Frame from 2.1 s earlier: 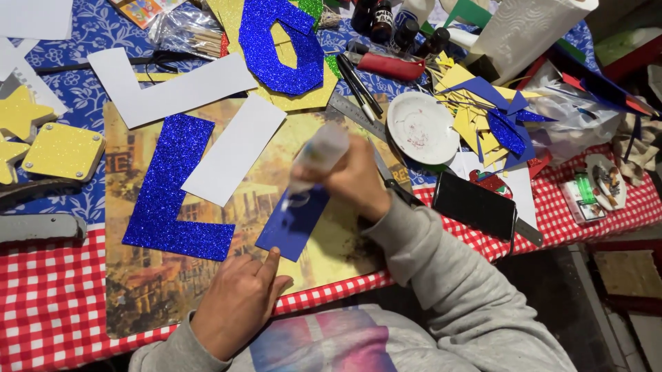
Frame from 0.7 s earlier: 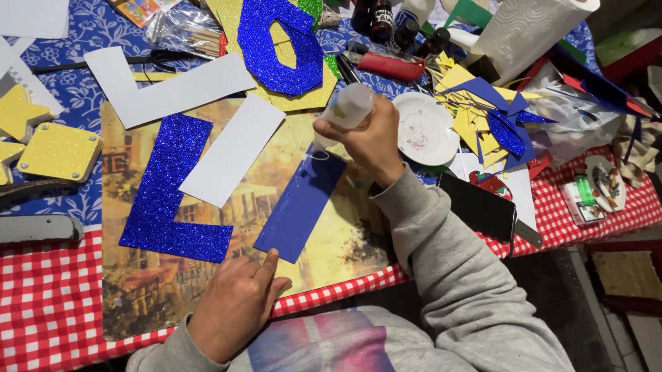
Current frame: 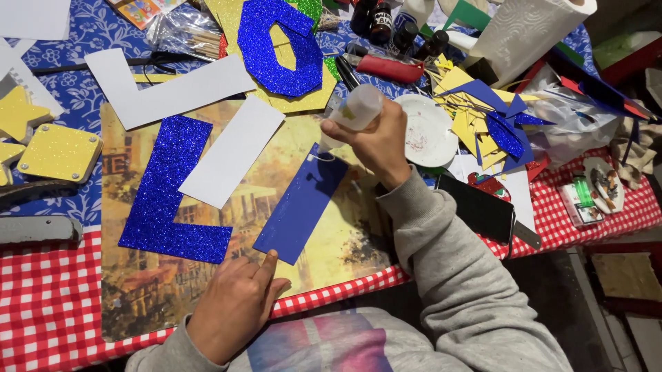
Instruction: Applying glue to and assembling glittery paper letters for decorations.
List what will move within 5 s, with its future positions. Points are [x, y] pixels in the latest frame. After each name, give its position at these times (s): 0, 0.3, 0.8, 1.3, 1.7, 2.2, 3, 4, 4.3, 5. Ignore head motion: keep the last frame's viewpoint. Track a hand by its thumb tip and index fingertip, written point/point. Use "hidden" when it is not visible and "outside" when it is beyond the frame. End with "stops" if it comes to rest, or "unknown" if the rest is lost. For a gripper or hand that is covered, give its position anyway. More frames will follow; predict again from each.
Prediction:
clear plastic glue bottle: [352, 114] [359, 121] [361, 115] [358, 112] [373, 125] [375, 143] [364, 165] [325, 221] [302, 221] [306, 223]
left hand: [286, 286]/[276, 249] [286, 280]/[277, 251] [303, 203]/[313, 176] [301, 205]/[304, 185] [299, 205]/[304, 183] [299, 206]/[308, 181] [300, 208]/[313, 180] [297, 203]/[310, 178] [299, 178]/[311, 176] [298, 190]/[311, 178]
right hand: [324, 126]/[344, 110] [333, 134]/[352, 120] [335, 129]/[352, 120] [330, 122]/[351, 110] [343, 137]/[365, 124] [346, 154]/[365, 143] [334, 177]/[357, 163] [294, 247]/[315, 222] [270, 246]/[291, 221] [272, 245]/[292, 218]

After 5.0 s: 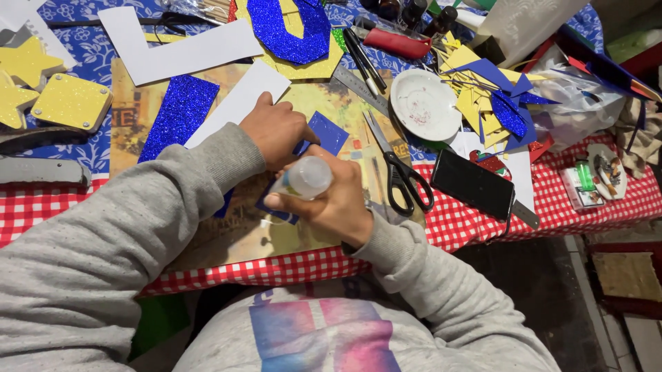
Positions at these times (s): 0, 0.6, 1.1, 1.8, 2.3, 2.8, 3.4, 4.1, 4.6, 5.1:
clear plastic glue bottle: [303, 181] [349, 152] [350, 148] [347, 148] [321, 188] [330, 190] [342, 148] [316, 143] [325, 114] [337, 114]
left hand: [298, 157]/[313, 146] [301, 175]/[313, 146] [272, 255]/[278, 228] [281, 252]/[275, 224] [278, 252]/[276, 223] [281, 251]/[276, 224] [282, 254]/[275, 226] stops
right hand: [268, 200]/[289, 176] [317, 163]/[337, 149] [318, 163]/[333, 148] [313, 166]/[333, 148] [289, 218]/[305, 189] [298, 220]/[315, 191] [309, 164]/[328, 149] [294, 159]/[302, 149] [297, 131]/[316, 119] [309, 132]/[326, 116]

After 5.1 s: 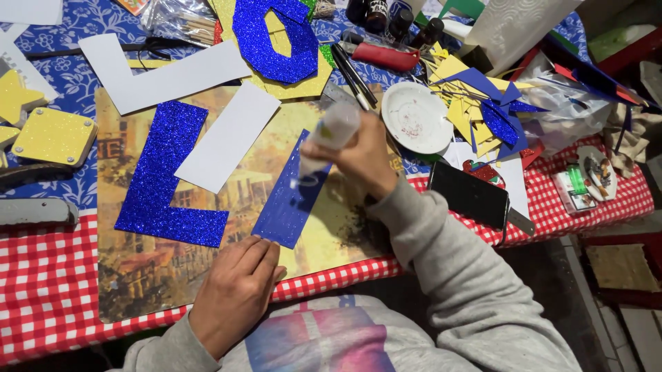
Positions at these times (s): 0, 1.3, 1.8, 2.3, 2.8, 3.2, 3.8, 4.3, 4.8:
clear plastic glue bottle: [331, 131] [349, 107] [444, 92] [427, 115] [431, 104] [429, 114] stops
white rectangular paper strip: [228, 136] [228, 136] [228, 136] [228, 136] [241, 124] [240, 114] [309, 154] [300, 182] [297, 185]
left hand: [281, 274]/[276, 245] [281, 274]/[276, 245] [281, 271]/[275, 243] [210, 182]/[202, 174] [255, 132]/[221, 100] [234, 100]/[220, 84] [271, 169]/[269, 160] [260, 215]/[256, 220] [259, 218]/[250, 226]
right hand: [305, 149]/[320, 132] [324, 116]/[338, 105] [470, 55]/[437, 68] [418, 127]/[427, 92] [425, 115]/[442, 80] [416, 133]/[420, 107] [353, 122]/[352, 115] [328, 143]/[332, 136] [323, 148]/[327, 138]

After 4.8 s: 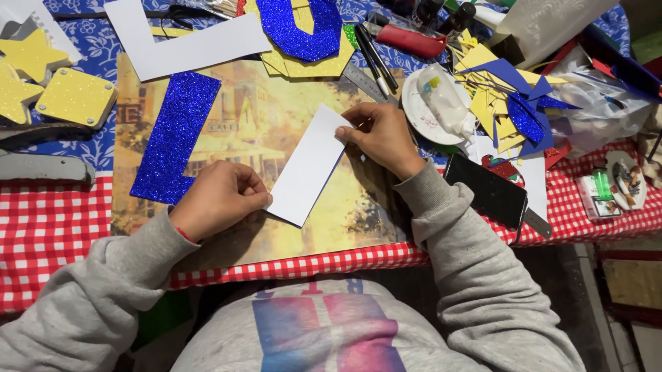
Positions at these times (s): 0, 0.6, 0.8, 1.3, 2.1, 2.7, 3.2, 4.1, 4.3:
left hand: [269, 198]/[259, 205] [268, 201]/[257, 199] [273, 198]/[259, 189] [302, 146]/[281, 119] [302, 134]/[308, 126] [305, 137]/[312, 130] [293, 121]/[296, 119] stops
right hand: [338, 131]/[342, 121] [337, 137]/[344, 120] [340, 129]/[350, 116] [331, 139]/[349, 125] [318, 124]/[333, 92] [318, 121]/[329, 80] [316, 124]/[325, 87] stops

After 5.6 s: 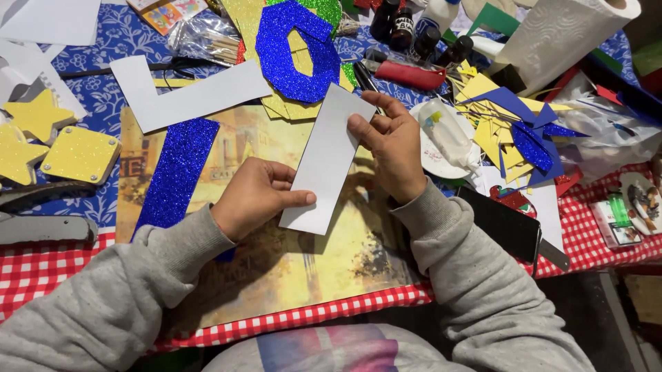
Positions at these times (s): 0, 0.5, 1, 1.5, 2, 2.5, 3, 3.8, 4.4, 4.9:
white rectangular paper strip: [328, 159] [325, 146] [322, 146] [322, 171] [322, 175] [312, 178] [312, 196] [305, 236] hidden hidden
left hand: [310, 199]/[310, 190] [307, 199]/[308, 185] [310, 198]/[315, 185] [316, 209]/[318, 196] [308, 214]/[302, 187] [319, 280]/[304, 209] [314, 301]/[298, 218] [295, 297]/[263, 220] [296, 278]/[297, 246] [279, 225]/[285, 208]
right hand: [355, 118]/[363, 94] [336, 142]/[348, 109] [334, 145]/[341, 106] [345, 138]/[349, 104] [349, 136]/[371, 97] [316, 226]/[313, 167] [332, 209]/[337, 151] [311, 324]/[285, 240] [331, 240]/[322, 237] [323, 261]/[319, 252]

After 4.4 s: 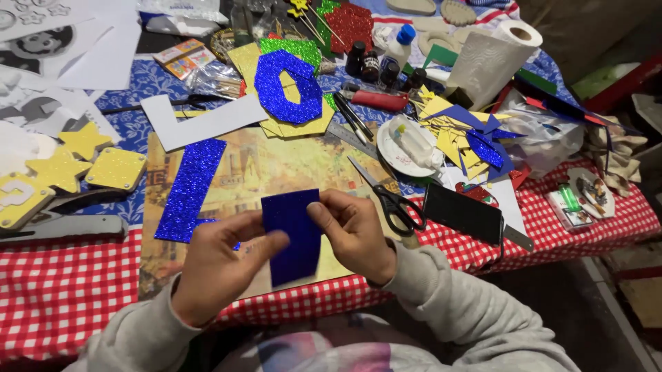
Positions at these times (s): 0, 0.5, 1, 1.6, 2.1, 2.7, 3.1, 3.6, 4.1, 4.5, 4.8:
blue glitter paper strip (letter I): [292, 236] [292, 239] [291, 150] [286, 139] [295, 102] stops
blue glitter letter L: [187, 198] [187, 198] [187, 198] [187, 198] [187, 190] [181, 208] [126, 187] [122, 183] [191, 182] [296, 218] [302, 225]
white card letter L with printed back: [186, 130] [186, 130] [186, 130] [186, 130] [186, 130] [186, 130] [186, 130] [179, 101] [311, 222] [314, 225] [344, 279]
left hand: [282, 240]/[283, 221] [266, 192]/[271, 183] [120, 203]/[136, 216] [180, 224]/[188, 214] [203, 228]/[158, 193] [197, 250]/[146, 204] [107, 218]/[93, 210] [108, 223]/[99, 205] [171, 215]/[171, 198] [280, 236]/[278, 223] [294, 248]/[281, 222]
right hand: [310, 214]/[304, 215] [304, 230]/[301, 227] [302, 138]/[303, 137] [298, 120]/[300, 122] [318, 98]/[323, 90] [374, 199]/[374, 204] [273, 151]/[266, 138] [226, 107]/[213, 96] [343, 195]/[329, 194] [343, 182]/[338, 170] [338, 185]/[341, 171]

